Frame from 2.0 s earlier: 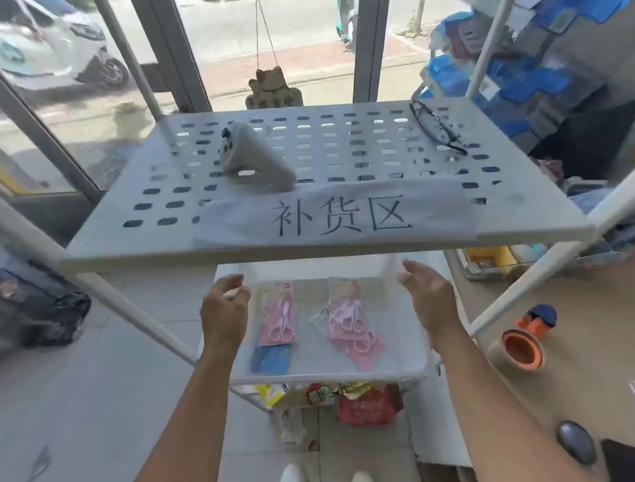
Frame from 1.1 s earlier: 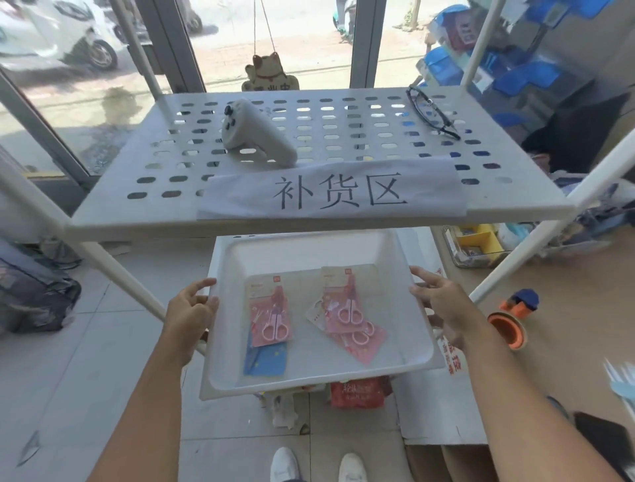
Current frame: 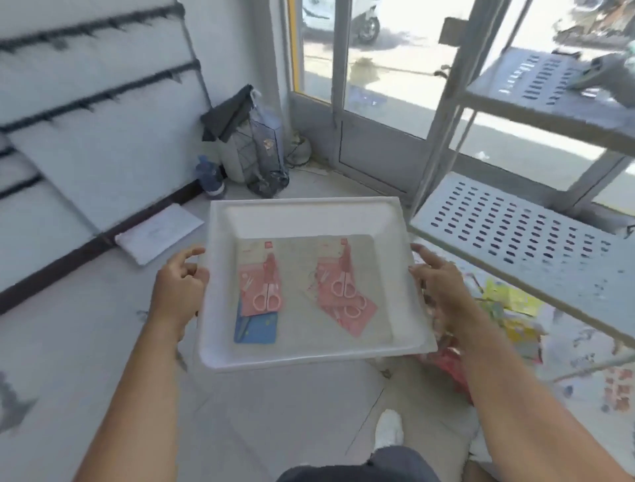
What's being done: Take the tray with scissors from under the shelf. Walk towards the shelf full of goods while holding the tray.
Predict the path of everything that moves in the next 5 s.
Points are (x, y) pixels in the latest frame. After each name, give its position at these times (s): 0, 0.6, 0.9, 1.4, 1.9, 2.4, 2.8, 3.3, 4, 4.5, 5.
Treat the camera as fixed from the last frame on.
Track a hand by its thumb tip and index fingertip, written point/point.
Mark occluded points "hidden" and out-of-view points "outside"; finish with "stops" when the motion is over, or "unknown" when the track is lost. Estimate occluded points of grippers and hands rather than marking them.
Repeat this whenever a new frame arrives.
white plastic tray: (313, 282) (51, 331) outside outside outside outside outside outside outside outside outside
left hand: (202, 270)/(209, 249) outside outside outside outside outside outside outside outside outside outside
right hand: (413, 273)/(403, 246) (157, 251)/(142, 236) (42, 246)/(18, 239) outside outside outside outside outside outside outside outside

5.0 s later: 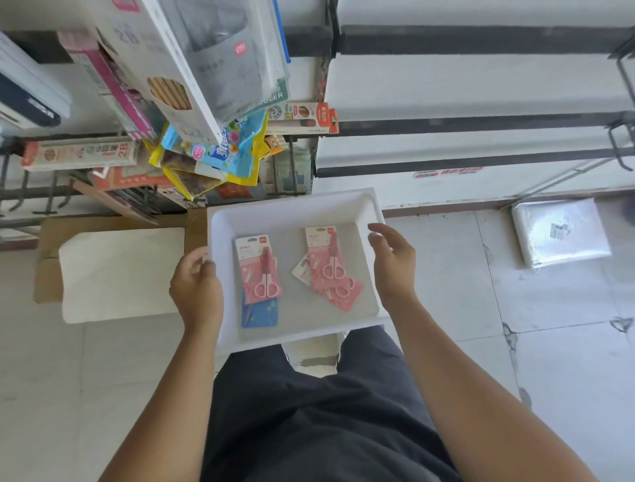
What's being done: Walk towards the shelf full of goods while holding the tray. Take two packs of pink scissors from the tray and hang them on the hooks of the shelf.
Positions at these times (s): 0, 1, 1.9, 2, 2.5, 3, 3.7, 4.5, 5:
white plastic tray: (298, 270) (313, 266) stops
pink scissors pack: (257, 268) (265, 242) (311, 246) (328, 250) hidden hidden hidden hidden hidden
pink scissors pack: (325, 257) (319, 241) (399, 203) (434, 199) hidden hidden hidden hidden hidden
left hand: (207, 264)/(210, 249) (273, 258)/(241, 239) (279, 248)/(283, 237) (281, 251)/(287, 237) (282, 116)/(280, 55) unknown
right hand: (374, 237)/(365, 228) (321, 262)/(339, 247) (375, 219)/(366, 217) (385, 213)/(377, 212) (596, 35)/(566, 86) unknown

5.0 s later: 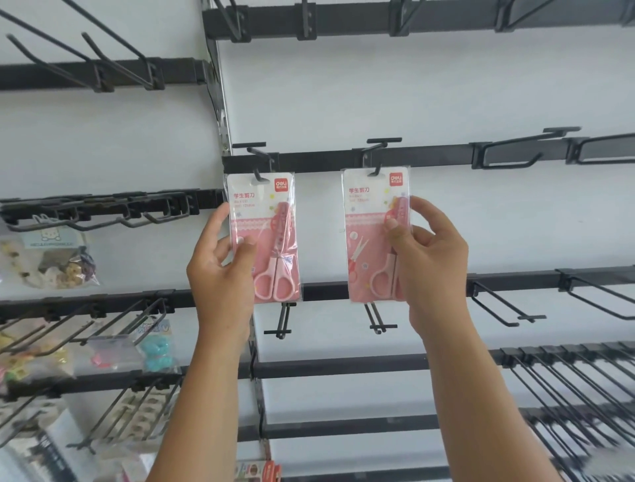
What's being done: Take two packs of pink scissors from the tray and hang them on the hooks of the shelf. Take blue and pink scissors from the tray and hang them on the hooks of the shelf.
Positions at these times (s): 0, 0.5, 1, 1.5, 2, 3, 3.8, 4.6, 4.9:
pink scissors pack: (377, 235) (368, 227) stops
left hand: (251, 238)/(227, 201) (252, 242)/(247, 212) (248, 316)/(247, 297) (128, 411)/(134, 393) outside outside outside outside outside
right hand: (393, 218)/(401, 198) (395, 236)/(400, 219) (384, 285)/(383, 269) (224, 414)/(230, 386) outside outside outside outside outside

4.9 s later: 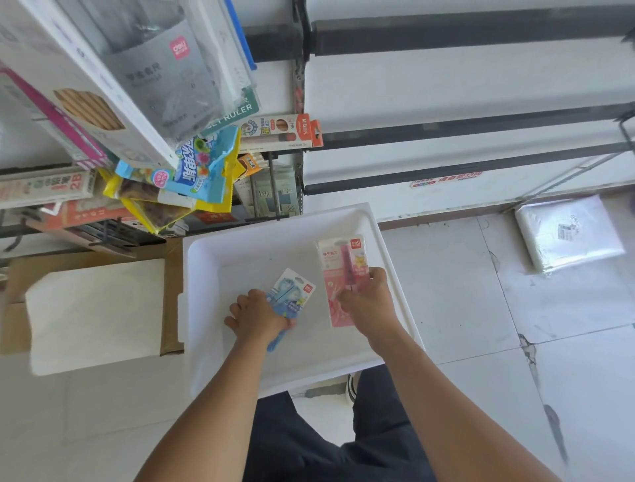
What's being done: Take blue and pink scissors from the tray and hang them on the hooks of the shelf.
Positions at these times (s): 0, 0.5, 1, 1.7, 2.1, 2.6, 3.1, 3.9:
blue scissors pack: (287, 303) (275, 293) (250, 249) hidden hidden hidden hidden hidden
pink scissors pack with yellow star: (346, 280) (339, 270) (405, 228) hidden hidden hidden hidden hidden
left hand: (296, 320)/(262, 300) (272, 304)/(266, 286) (261, 281)/(242, 236) unknown
right hand: (343, 293)/(355, 273) (338, 283)/(346, 266) (393, 249)/(414, 227) unknown

